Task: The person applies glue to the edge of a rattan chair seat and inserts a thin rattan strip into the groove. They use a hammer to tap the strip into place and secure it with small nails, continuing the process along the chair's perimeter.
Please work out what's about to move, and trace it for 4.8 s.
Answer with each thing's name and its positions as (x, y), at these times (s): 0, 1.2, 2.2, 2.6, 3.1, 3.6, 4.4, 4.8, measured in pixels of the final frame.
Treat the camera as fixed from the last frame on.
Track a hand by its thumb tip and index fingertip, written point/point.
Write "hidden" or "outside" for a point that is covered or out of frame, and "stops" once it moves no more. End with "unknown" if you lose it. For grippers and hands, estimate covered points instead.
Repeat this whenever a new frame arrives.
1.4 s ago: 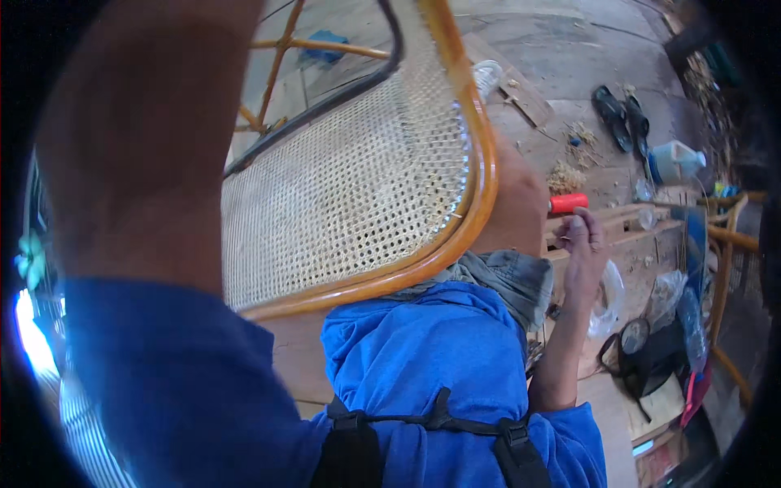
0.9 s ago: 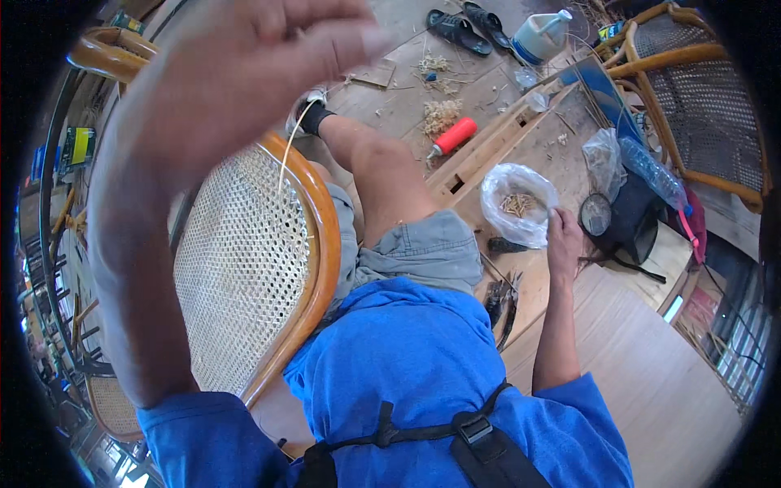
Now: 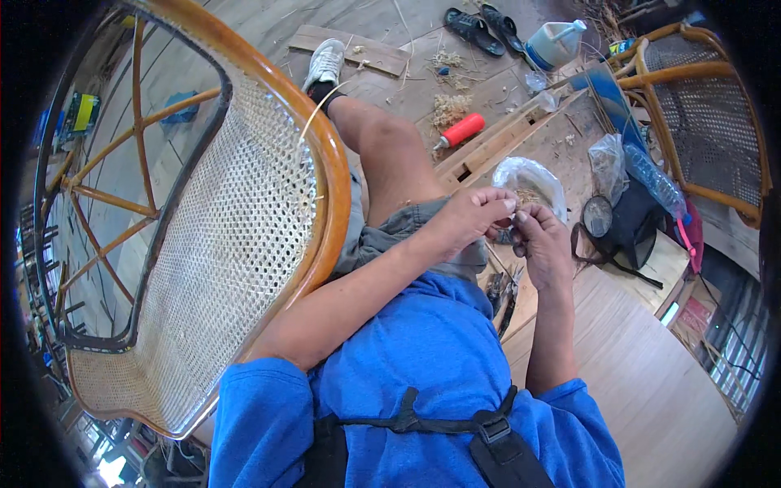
thin rattan strip: (317, 107) (317, 107) (317, 107) (317, 107) (317, 107) (317, 107) (287, 135) (332, 105)
bunch of small wooden pegs: (510, 212) (469, 202) hidden hidden hidden hidden hidden hidden
small wooden peg: hidden (532, 200) (448, 210) (457, 233) (354, 212) (341, 204) (356, 221) (329, 210)
left hand: (512, 203)/(519, 207) (473, 201)/(477, 195) (444, 222)/(448, 218) (447, 244)/(440, 238) (300, 167)/(300, 173) (292, 173)/(299, 172) (296, 233)/(301, 230) (321, 173)/(321, 170)
right hand: (521, 211)/(518, 213) (532, 200)/(533, 197) (462, 206)/(458, 202) (467, 222)/(470, 224) (362, 207)/(355, 198) (351, 197)/(340, 195) (369, 212)/(358, 209) (337, 205)/(328, 201)

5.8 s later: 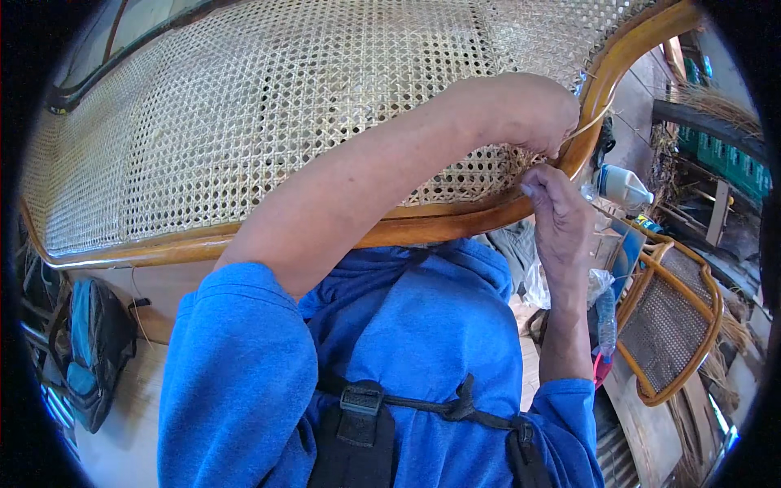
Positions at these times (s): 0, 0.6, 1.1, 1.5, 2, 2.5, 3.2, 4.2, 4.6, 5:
thin rattan strip: (588, 126) (593, 144) (600, 189) (598, 177) (595, 163) (591, 148) (584, 105) (586, 102) (590, 100) (575, 128)
left hand: (542, 149)/(538, 140) (551, 161)/(549, 152) (566, 176)/(566, 174) (578, 180)/(574, 177) (576, 181)/(576, 181) (559, 172)/(548, 154) (512, 135)/(507, 130) (505, 141)/(508, 135) (510, 144)/(500, 135) (525, 160)/(516, 152)
right hand: (532, 190)/(528, 175) (521, 189)/(525, 176) (524, 202)/(518, 177) (532, 204)/(523, 175) (533, 210)/(525, 181) (526, 205)/(525, 185) (453, 295)/(453, 296) (427, 314)/(423, 318) (432, 312)/(426, 316) (554, 307)/(545, 303)

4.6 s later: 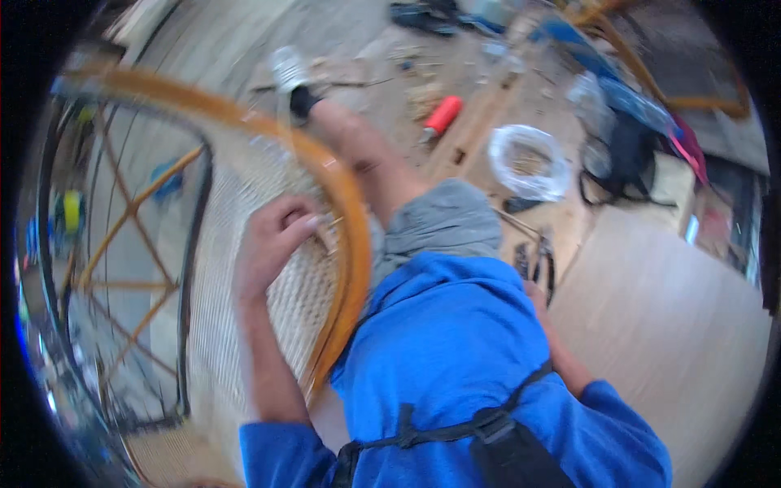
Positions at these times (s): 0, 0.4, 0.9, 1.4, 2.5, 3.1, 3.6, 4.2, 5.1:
hammer with wrapped handle: hidden (557, 242) (444, 228) (447, 201) (455, 180) (461, 184) (460, 241) (420, 262) (405, 263)
thin rattan strip: (286, 128) (319, 145) (330, 162) (337, 160) (360, 164) (345, 164) (336, 163) (351, 130) (334, 130)
bunch of small wooden pegs: (326, 237) (329, 246) (334, 257) (338, 269) hidden hidden hidden hidden hidden
left hand: (315, 223)/(313, 220) (333, 213)/(331, 212) (313, 206)/(314, 200) (348, 260)/(342, 257) (342, 269)/(338, 265) (344, 253)/(341, 258) (323, 200)/(321, 203) (359, 183)/(360, 166) (347, 182)/(347, 168)
right hand: (511, 288)/(514, 293) (562, 196)/(554, 200) (460, 243)/(476, 241) (456, 229)/(461, 225) (455, 204)/(459, 206) (464, 203)/(465, 201) (490, 257)/(484, 232) (464, 277)/(461, 239) (448, 273)/(454, 248)

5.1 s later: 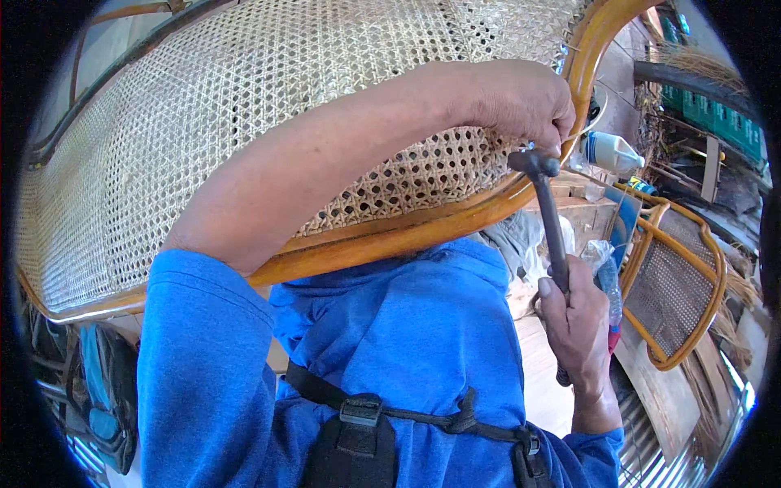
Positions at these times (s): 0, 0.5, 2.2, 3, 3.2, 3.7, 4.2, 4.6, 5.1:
hammer with wrapped handle: (558, 259) (554, 262) (452, 267) (444, 259) stops
thin rattan strip: (589, 127) (587, 125) (553, 142) (553, 142) (553, 142) (559, 140) (578, 136) (572, 108) (572, 105)
small wooden peg: hidden hidden hidden (502, 229) (508, 223) (548, 220) (518, 182) (511, 170) (505, 173)
left hand: (553, 154)/(549, 142) (557, 153)/(548, 143) (369, 106)/(398, 113) (490, 235)/(502, 192) (492, 226)/(492, 217) (525, 158)/(509, 146) (551, 164)/(547, 157) (541, 138)/(538, 134) (540, 141)/(537, 133)
right hand: (542, 285)/(555, 272) (531, 277)/(547, 268) (455, 283)/(466, 253) (516, 231)/(514, 215) (532, 222)/(523, 212) (559, 219)/(557, 210) (531, 187)/(528, 176) (528, 171)/(523, 162) (521, 171)/(513, 164)

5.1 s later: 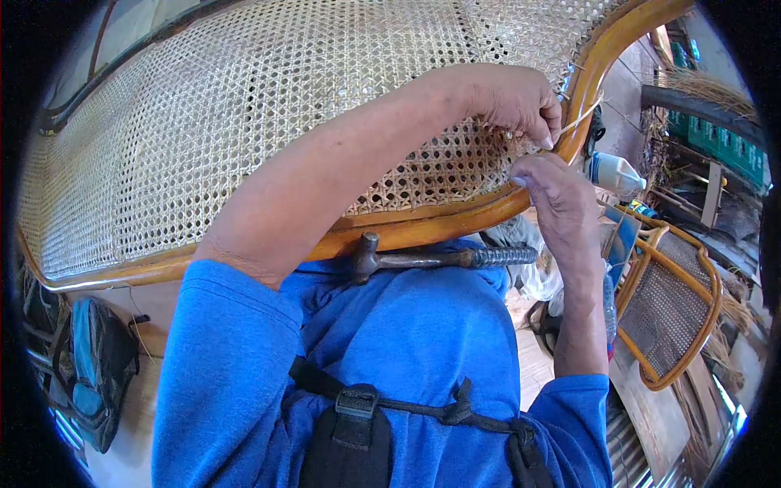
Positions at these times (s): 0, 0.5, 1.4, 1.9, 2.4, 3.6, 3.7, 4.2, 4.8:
hammer with wrapped handle: (447, 259) (447, 259) (447, 259) (447, 259) (450, 260) (564, 259) (569, 255) (555, 260) (490, 270)
thin rattan strip: (577, 121) (584, 127) (596, 155) (602, 170) (586, 157) (581, 141) (580, 143) (576, 136) (568, 149)
left hand: (545, 152)/(543, 145) (552, 151)/(551, 145) (566, 169)/(569, 164) (564, 170)/(567, 166) (548, 170)/(551, 165) (545, 163)/(541, 159) (545, 166)/(541, 161) (542, 166)/(539, 160) (506, 165)/(504, 86)
right hand: (526, 178)/(519, 170) (523, 173)/(525, 163) (535, 197)/(523, 174) (534, 192)/(523, 177) (464, 272)/(476, 248) (560, 278)/(563, 274) (562, 284)/(565, 276) (547, 293)/(558, 279) (459, 275)/(469, 252)

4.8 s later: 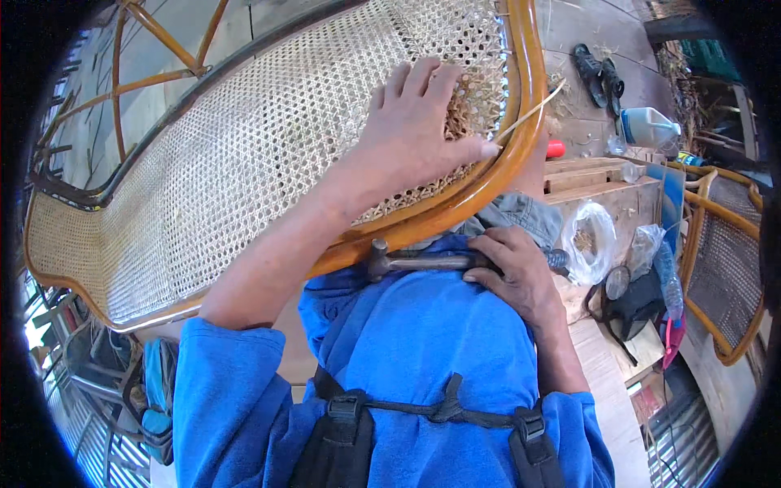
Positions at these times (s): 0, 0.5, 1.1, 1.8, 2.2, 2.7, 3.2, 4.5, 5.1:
hammer with wrapped handle: (464, 261) (411, 256) stops
small wooden peg: hidden hidden hidden hidden (613, 249) (608, 246) (604, 256) (605, 221) (532, 167)
left hand: (481, 148)/(450, 71) (388, 190)/(385, 124) (544, 171)/(522, 193) (624, 221)/(624, 254) (596, 201)/(615, 241) (611, 240)/(606, 249) (606, 243)/(597, 247) (564, 101)/(528, 90) (519, 136)/(516, 129)
right hand: (471, 272)/(476, 247) (597, 250)/(599, 246) (590, 250)/(592, 246) (615, 254)/(610, 248) (616, 253)/(603, 251) (610, 257)/(613, 248) (598, 263)/(603, 251) (619, 222)/(615, 212) (541, 163)/(540, 156)

